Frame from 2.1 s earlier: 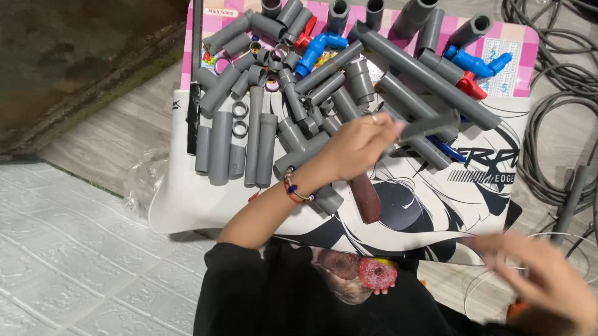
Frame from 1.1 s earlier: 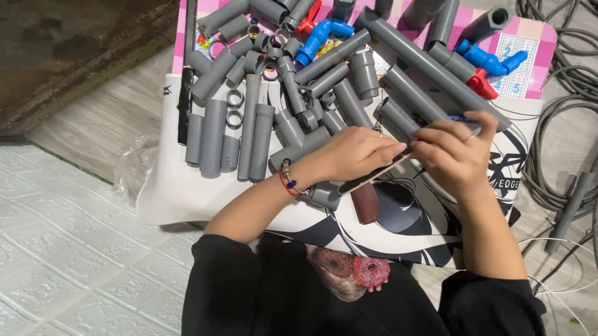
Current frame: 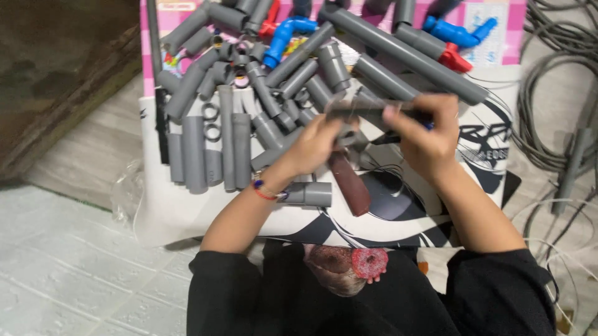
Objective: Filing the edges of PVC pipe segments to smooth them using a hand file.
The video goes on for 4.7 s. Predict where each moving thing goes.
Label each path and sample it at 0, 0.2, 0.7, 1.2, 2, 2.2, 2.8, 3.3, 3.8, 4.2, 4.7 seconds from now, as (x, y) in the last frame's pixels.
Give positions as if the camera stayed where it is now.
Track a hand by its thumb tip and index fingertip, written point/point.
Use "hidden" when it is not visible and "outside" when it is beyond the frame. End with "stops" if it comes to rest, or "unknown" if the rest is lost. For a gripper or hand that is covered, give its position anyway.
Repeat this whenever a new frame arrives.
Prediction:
flat black hand file: (374, 110) (394, 95) (376, 108) (380, 105) (433, 84) (429, 100) (400, 139) (382, 149) (462, 90) (406, 124) (403, 122)
short gray PVC pipe segment: (348, 138) (327, 216) hidden hidden (396, 170) (387, 132) hidden hidden (379, 122) (382, 120) (382, 116)
left hand: (337, 119)/(351, 146) (310, 175)/(345, 238) (338, 266)/(352, 321) (351, 227)/(356, 270) (406, 172)/(399, 157) (381, 132)/(390, 125) (377, 126)/(376, 155) (376, 123)/(370, 147) (368, 110)/(388, 120) (380, 130)/(388, 112) (383, 130)/(391, 104)
right hand: (401, 111)/(380, 113) (409, 105)/(396, 94) (398, 111)/(380, 104) (403, 109)/(385, 103) (431, 106)/(451, 72) (427, 112)/(443, 92) (410, 113)/(409, 125) (389, 128)/(399, 132) (461, 101)/(472, 86) (428, 109)/(425, 111) (424, 105)/(422, 107)

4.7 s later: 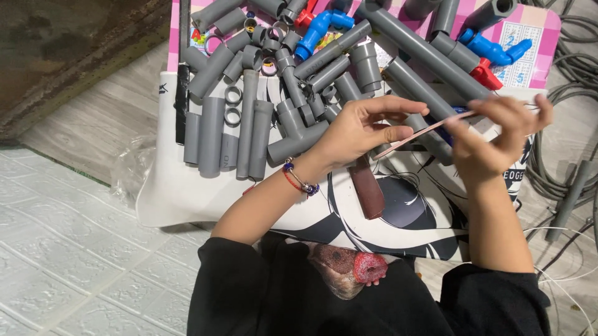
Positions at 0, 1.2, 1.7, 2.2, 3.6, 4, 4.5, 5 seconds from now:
flat black hand file: (425, 131) (395, 145) (428, 131) (422, 134) (450, 126) (401, 167) (443, 144) (426, 142)
short gray PVC pipe segment: (409, 124) (408, 123) (402, 130) (400, 132) (413, 148) (419, 141) (410, 143) (408, 139)
left hand: (409, 138)/(420, 111) (407, 127)/(417, 110) (409, 145)/(412, 130) (409, 148)/(408, 121) (412, 160)/(418, 140) (414, 153)/(419, 133) (414, 158)/(417, 138) (414, 155)/(415, 117)
right hand: (450, 114)/(447, 117) (430, 125)/(429, 131) (452, 109)/(467, 115) (446, 106)/(456, 123) (445, 118)/(460, 121) (423, 154)/(435, 148) (467, 132)/(482, 124) (439, 133)/(457, 132)

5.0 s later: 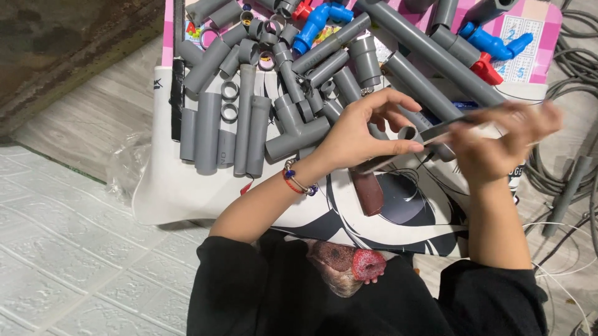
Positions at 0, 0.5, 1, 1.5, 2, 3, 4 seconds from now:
flat black hand file: (425, 138) (412, 153) (455, 129) (418, 145) (411, 152) (406, 155) (437, 134)
left hand: (414, 152)/(415, 113) (414, 156)/(415, 124) (414, 156)/(412, 124) (414, 152)/(412, 123) (413, 157)/(411, 128) stops
right hand: (439, 130)/(457, 129) (419, 137)/(434, 141) (455, 123)/(484, 114) (416, 138)/(441, 132) (415, 138)/(430, 140) (415, 134)/(428, 141) (430, 128)/(459, 118)

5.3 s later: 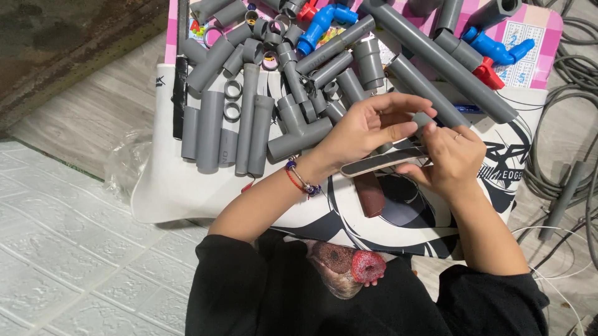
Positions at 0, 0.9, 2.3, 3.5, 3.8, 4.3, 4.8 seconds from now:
flat black hand file: (388, 161) (376, 180) (424, 151) (442, 162) (453, 152) (433, 178) (447, 150)
short gray PVC pipe segment: (418, 123) (406, 107) (402, 114) hidden hidden hidden hidden
left hand: (418, 128)/(428, 102) (404, 112)/(404, 95) (404, 133)/(418, 92) (424, 160)/(450, 143) (416, 150)/(441, 141) (417, 156)/(436, 142) (414, 163)/(433, 147)
right hand: (397, 169)/(424, 117) (386, 176)/(401, 126) (433, 142)/(434, 143) (416, 159)/(433, 141) (419, 150)/(431, 144) (434, 180)/(433, 159) (437, 147)/(462, 130)

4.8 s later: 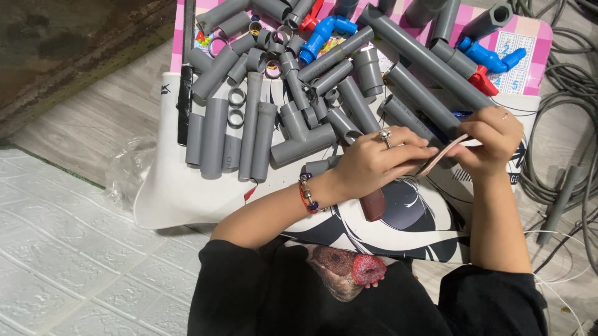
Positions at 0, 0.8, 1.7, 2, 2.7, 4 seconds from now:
flat black hand file: (445, 153) (383, 142) (381, 156) (381, 156) (381, 157) (390, 133)
left hand: (413, 165)/(431, 149) (390, 142)/(399, 119) (386, 147)/(396, 136) (385, 148)/(394, 136) (390, 150)/(403, 136) (383, 134)/(400, 112)
right hand: (436, 150)/(460, 133) (387, 139)/(413, 126) (385, 155)/(412, 118) (383, 161)/(410, 125) (382, 159)/(404, 121) (397, 137)/(412, 121)

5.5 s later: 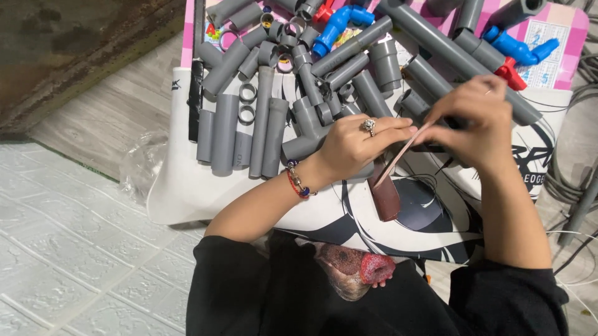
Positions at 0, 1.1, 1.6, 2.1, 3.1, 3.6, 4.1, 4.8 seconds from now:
flat black hand file: (400, 154) (397, 153) (404, 137) (413, 125) (395, 151) (415, 131) (386, 154) (400, 148)
right hand: (409, 140)/(429, 128) (402, 143)/(418, 131) (411, 128)/(425, 120) (429, 109)/(439, 105) (408, 146)/(425, 124) (421, 123)/(450, 94) (397, 147)/(414, 120) (405, 144)/(425, 114)

